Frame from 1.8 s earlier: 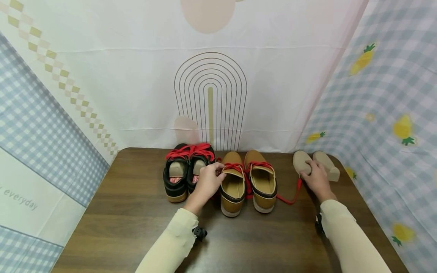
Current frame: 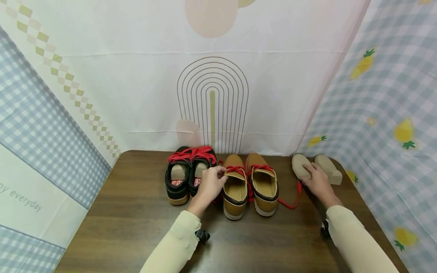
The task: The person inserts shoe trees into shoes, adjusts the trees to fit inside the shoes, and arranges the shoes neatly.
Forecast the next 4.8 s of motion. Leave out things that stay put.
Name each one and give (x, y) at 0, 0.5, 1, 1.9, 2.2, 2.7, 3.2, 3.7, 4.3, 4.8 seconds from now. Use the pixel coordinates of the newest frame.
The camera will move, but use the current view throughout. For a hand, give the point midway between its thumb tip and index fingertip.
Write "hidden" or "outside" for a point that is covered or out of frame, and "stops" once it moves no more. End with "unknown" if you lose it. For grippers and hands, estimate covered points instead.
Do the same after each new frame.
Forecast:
beige foam shoe tree: (302, 168) (302, 166) (298, 165) (290, 169) (286, 173) (277, 176) (271, 180) (263, 186) (254, 195) (247, 195)
right hand: (303, 170) (304, 170) (299, 170) (294, 174) (289, 177) (280, 179) (273, 184) (267, 190) (258, 199) (249, 198)

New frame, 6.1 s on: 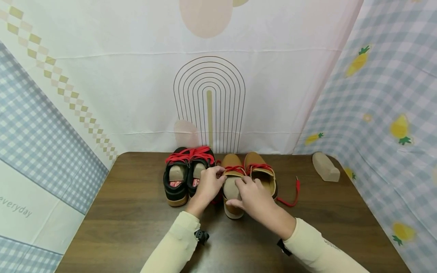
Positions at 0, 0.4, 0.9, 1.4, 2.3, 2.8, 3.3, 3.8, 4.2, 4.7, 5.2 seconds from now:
right hand: (233, 193) (233, 190) (235, 188) (233, 187) (232, 183) (232, 181) (231, 180) (231, 181) (231, 181) stops

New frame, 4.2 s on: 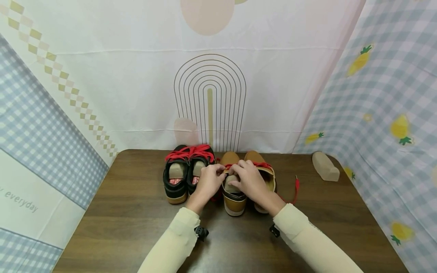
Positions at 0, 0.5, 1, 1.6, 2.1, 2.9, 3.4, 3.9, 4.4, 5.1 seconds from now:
right hand: (231, 179) (233, 179) (233, 176) (232, 177) (232, 176) (231, 176) (232, 176) (232, 175) (232, 177) (249, 178)

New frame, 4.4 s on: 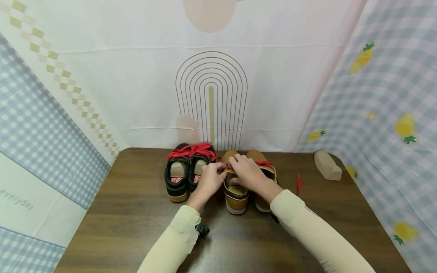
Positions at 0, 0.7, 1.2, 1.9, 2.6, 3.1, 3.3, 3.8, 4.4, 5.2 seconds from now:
left hand: (229, 169) (228, 168) (228, 168) (251, 162) (262, 159) (263, 164) (263, 164) (263, 165) (261, 165) (260, 169)
right hand: (233, 175) (250, 177) (266, 176) (282, 176) (299, 172) (320, 162) (326, 160) (330, 164) (330, 163) (325, 166)

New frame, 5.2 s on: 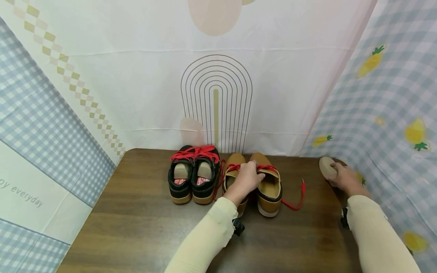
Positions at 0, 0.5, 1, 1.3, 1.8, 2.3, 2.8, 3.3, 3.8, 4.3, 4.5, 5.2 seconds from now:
beige foam shoe tree: (330, 171) (329, 170) (329, 171) (328, 171) (327, 171) (322, 172) (319, 174) (312, 177) (304, 180) (297, 183) (294, 186) (283, 190)
right hand: (331, 171) (330, 170) (331, 171) (330, 171) (327, 172) (323, 174) (320, 175) (314, 180) (306, 182) (300, 186) (297, 189) (288, 194)

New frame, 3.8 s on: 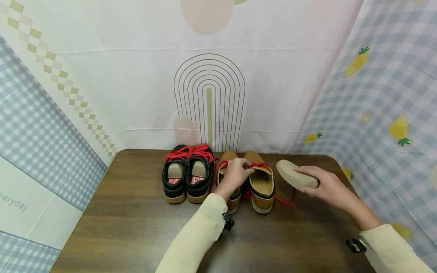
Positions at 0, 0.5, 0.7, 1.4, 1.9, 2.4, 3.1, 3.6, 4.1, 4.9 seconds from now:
beige foam shoe tree: (296, 176) (290, 180) (287, 182) (277, 187) (270, 186) (264, 184) (260, 182) stops
right hand: (298, 178) (292, 183) (290, 185) (281, 190) (272, 188) (264, 185) (259, 181) (263, 183) (260, 180) (258, 178)

